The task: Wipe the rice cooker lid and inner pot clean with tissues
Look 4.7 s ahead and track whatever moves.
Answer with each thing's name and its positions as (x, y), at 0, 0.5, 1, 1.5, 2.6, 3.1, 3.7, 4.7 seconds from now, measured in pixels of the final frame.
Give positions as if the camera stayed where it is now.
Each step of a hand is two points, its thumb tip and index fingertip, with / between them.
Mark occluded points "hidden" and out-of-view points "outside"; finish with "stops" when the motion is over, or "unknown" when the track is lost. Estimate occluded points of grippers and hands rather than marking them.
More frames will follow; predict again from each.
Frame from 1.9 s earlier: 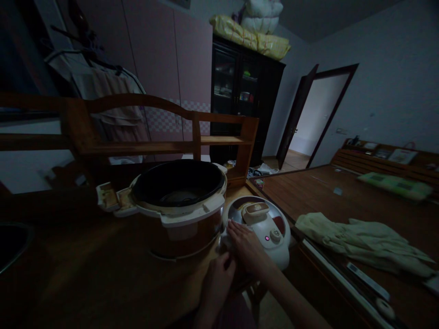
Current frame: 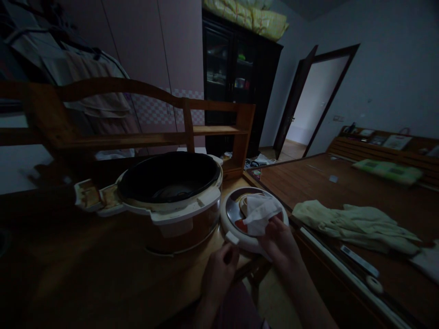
white tissue: hidden (257, 227) (253, 237) (259, 233) (248, 230) (250, 234) (247, 231) (223, 213)
left hand: (238, 247)/(239, 261) (253, 227)/(254, 224) (248, 225)/(246, 224) (243, 220)/(243, 220) (242, 222)/(236, 219) (245, 227)/(240, 224) (230, 240)/(226, 239) (219, 249)/(221, 248)

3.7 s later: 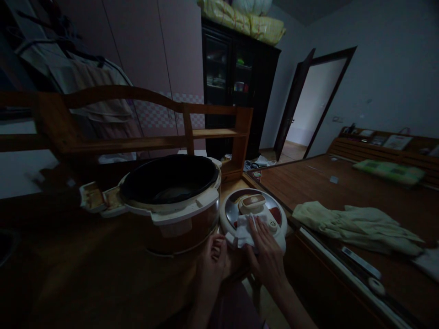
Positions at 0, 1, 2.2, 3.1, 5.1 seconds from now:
white tissue: (245, 231) (222, 213) (237, 248) (279, 281) hidden
left hand: (228, 240)/(225, 239) (218, 248)/(220, 248) (217, 250)/(221, 271) (217, 251)/(219, 272) (231, 258)/(229, 235)
right hand: (251, 242)/(250, 219) (225, 216)/(221, 203) (252, 259)/(234, 243) (294, 292)/(277, 273) unknown

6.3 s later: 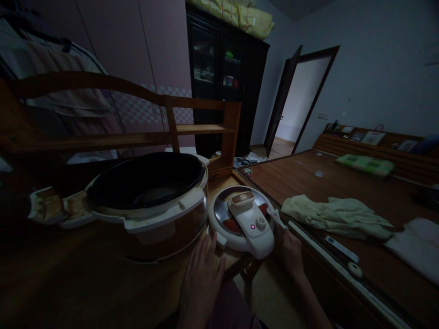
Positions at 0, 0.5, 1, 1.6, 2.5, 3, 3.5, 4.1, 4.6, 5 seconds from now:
white tissue: (275, 218) (275, 227) (276, 232) (275, 227) (277, 227) (276, 231) (275, 226) (274, 226) (277, 232) (274, 222)
right hand: (285, 230)/(275, 230) (280, 241)/(275, 225) (281, 247)/(275, 230) (278, 239)/(275, 222) (281, 240)/(276, 225) (279, 244)/(276, 226) (278, 237)/(275, 220) (277, 236)/(275, 221) (278, 244)/(276, 228) (277, 234)/(276, 218)

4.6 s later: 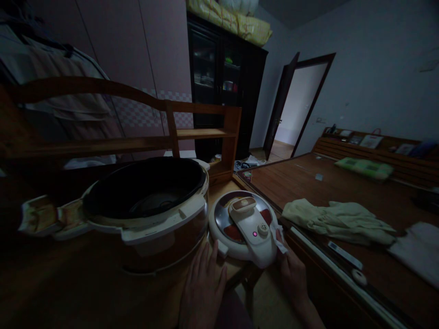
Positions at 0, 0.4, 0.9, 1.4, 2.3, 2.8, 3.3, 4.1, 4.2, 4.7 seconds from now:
white tissue: (279, 239) (276, 229) (277, 235) (276, 233) (298, 222) (276, 228) (260, 227) (234, 225) (223, 227) (224, 224)
right hand: (281, 252)/(278, 234) (280, 241)/(279, 224) (280, 247)/(278, 230) (279, 247)/(277, 231) (300, 230)/(295, 223) (282, 245)/(275, 230) unknown

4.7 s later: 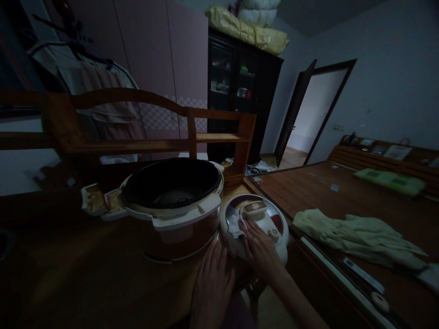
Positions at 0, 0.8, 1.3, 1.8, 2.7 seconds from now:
white tissue: (236, 225) (233, 259) (248, 283) (313, 275) (261, 292)
right hand: (244, 238)/(236, 222) (248, 275)/(232, 254) (264, 297)/(247, 275) (320, 296)/(313, 273) (270, 310)/(267, 286)

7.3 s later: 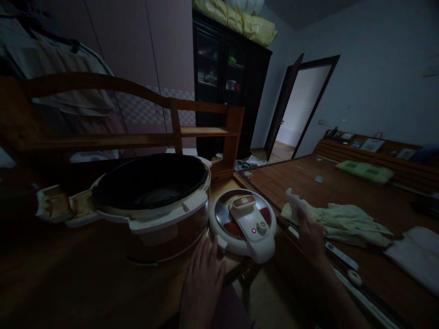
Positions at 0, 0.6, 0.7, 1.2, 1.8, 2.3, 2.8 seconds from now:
white tissue: (295, 205) (260, 194) (261, 195) (267, 201) (276, 204) (256, 192) (260, 196)
right hand: (299, 213)/(291, 223) (266, 196)/(262, 205) (268, 197)/(264, 207) (273, 206)/(273, 218) (280, 204)/(281, 216) (261, 195)/(257, 202) (262, 203)/(256, 199)

